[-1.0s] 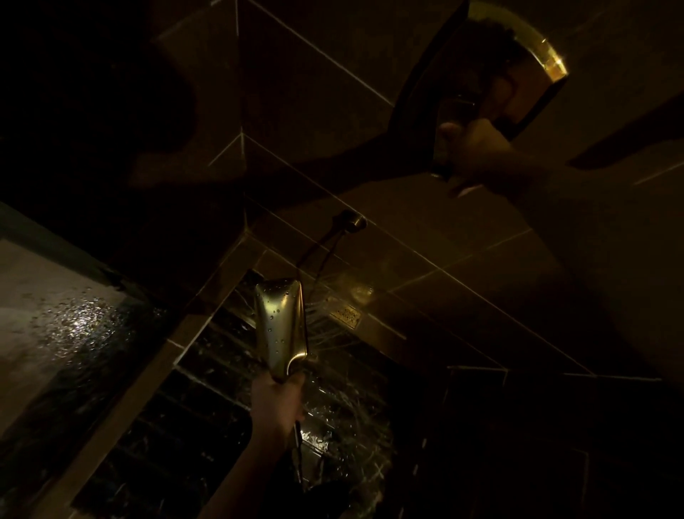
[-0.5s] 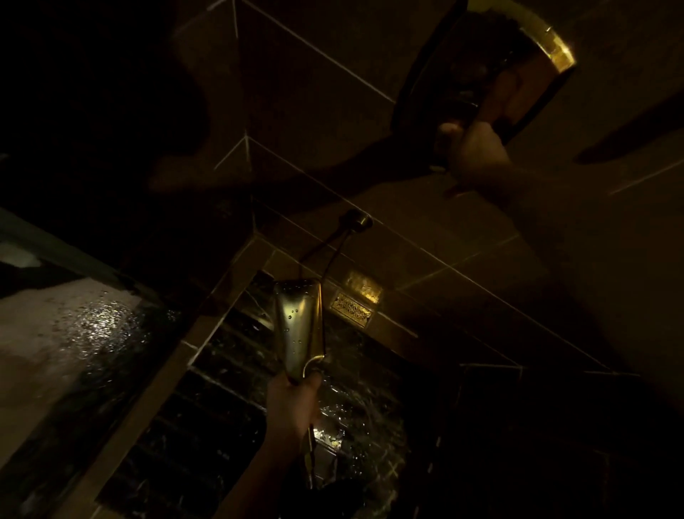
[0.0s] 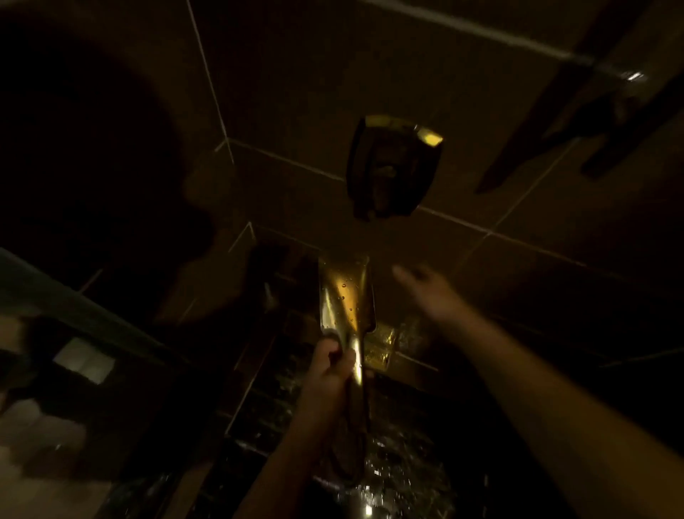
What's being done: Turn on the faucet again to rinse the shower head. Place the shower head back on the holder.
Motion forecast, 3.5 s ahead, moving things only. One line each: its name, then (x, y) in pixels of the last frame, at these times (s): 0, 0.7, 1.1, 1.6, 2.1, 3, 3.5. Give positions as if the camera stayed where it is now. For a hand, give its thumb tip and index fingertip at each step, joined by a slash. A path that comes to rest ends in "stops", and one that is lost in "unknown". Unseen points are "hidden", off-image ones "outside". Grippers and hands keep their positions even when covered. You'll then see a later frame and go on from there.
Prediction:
gold handheld shower head: (348, 319) outside hidden hidden hidden hidden hidden
left hand: (350, 351)/(354, 348) outside unknown
right hand: (395, 265)/(405, 262) outside unknown

